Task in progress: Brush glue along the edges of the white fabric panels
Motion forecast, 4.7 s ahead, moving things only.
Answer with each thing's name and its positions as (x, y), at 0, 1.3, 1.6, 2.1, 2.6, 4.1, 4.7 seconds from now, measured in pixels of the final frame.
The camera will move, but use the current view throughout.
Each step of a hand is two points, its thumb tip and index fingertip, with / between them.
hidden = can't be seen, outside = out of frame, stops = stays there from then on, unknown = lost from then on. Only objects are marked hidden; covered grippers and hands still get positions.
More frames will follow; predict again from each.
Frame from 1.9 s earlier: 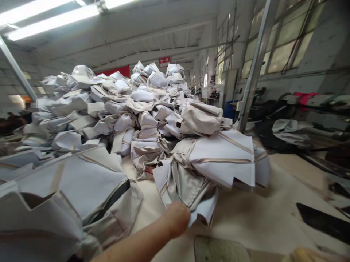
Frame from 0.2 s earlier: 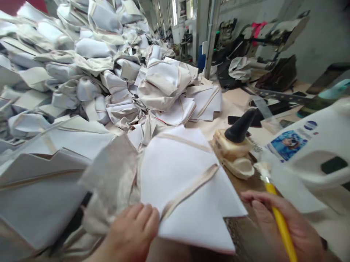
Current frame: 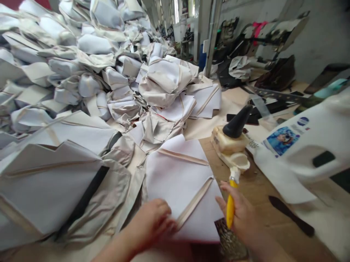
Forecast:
yellow-handled glue brush: (231, 200) (220, 203) (220, 208) (279, 167) (269, 158) (224, 154) (197, 144)
white and grey fabric piece with beige strips: (170, 191) (166, 192) (166, 194) (169, 189) (162, 186) (169, 199) (168, 199)
right hand: (219, 199)/(221, 187) (221, 212)/(212, 198) (223, 214)/(211, 202) (270, 160)/(261, 164) (258, 155)/(257, 164) (212, 152)/(214, 156) (191, 144)/(192, 149)

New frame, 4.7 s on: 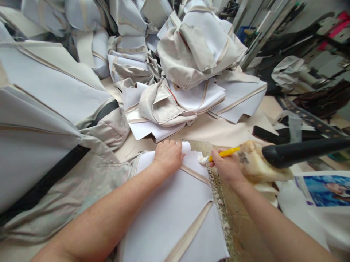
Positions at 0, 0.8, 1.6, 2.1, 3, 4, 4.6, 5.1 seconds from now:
yellow-handled glue brush: (221, 155) (217, 149) (228, 173) (228, 178) (238, 203) (245, 214) outside outside
white and grey fabric piece with beige strips: (159, 207) (162, 210) (158, 209) (159, 209) (159, 206) (157, 204) (158, 199) (157, 197)
left hand: (183, 154)/(179, 149) (183, 154)/(179, 149) (190, 184)/(195, 177) (191, 184)/(195, 178) (208, 236)/(206, 209) (206, 233)/(206, 208) (206, 233)/(205, 208) (200, 221)/(200, 201)
right hand: (212, 152)/(211, 160) (212, 146)/(209, 153) (219, 170)/(219, 178) (218, 171)/(216, 177) (225, 194)/(225, 205) (231, 204)/(229, 212) outside outside

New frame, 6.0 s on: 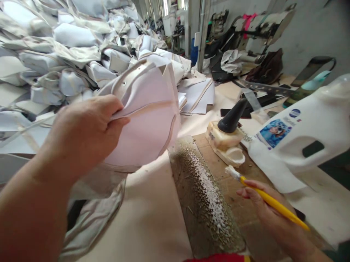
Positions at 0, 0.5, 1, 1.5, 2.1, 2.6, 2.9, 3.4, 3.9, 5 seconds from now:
yellow-handled glue brush: (265, 196) (267, 182) (206, 148) (198, 144) (197, 143) (205, 153) (206, 150) (208, 159) (214, 170) (219, 178)
white and grey fabric piece with beige strips: (134, 124) (165, 183) (171, 187) (170, 185) (171, 186) (173, 189) (173, 189) (173, 188) (172, 188) (167, 183)
left hand: (127, 117)/(116, 123) outside (189, 167)/(189, 157) (189, 166)/(189, 158) (189, 166)/(188, 158) (189, 166)/(188, 159) (189, 166)/(189, 158) (189, 166)/(189, 159) (189, 166)/(189, 159) (198, 204)/(202, 195)
right hand: (248, 191)/(247, 183) (260, 175)/(247, 172) (198, 145)/(201, 152) (192, 143)/(195, 149) (192, 142)/(194, 148) (196, 152)/(201, 158) (199, 148)/(202, 156) (201, 157)/(206, 165) (205, 167)/(211, 177) (210, 174)/(214, 184)

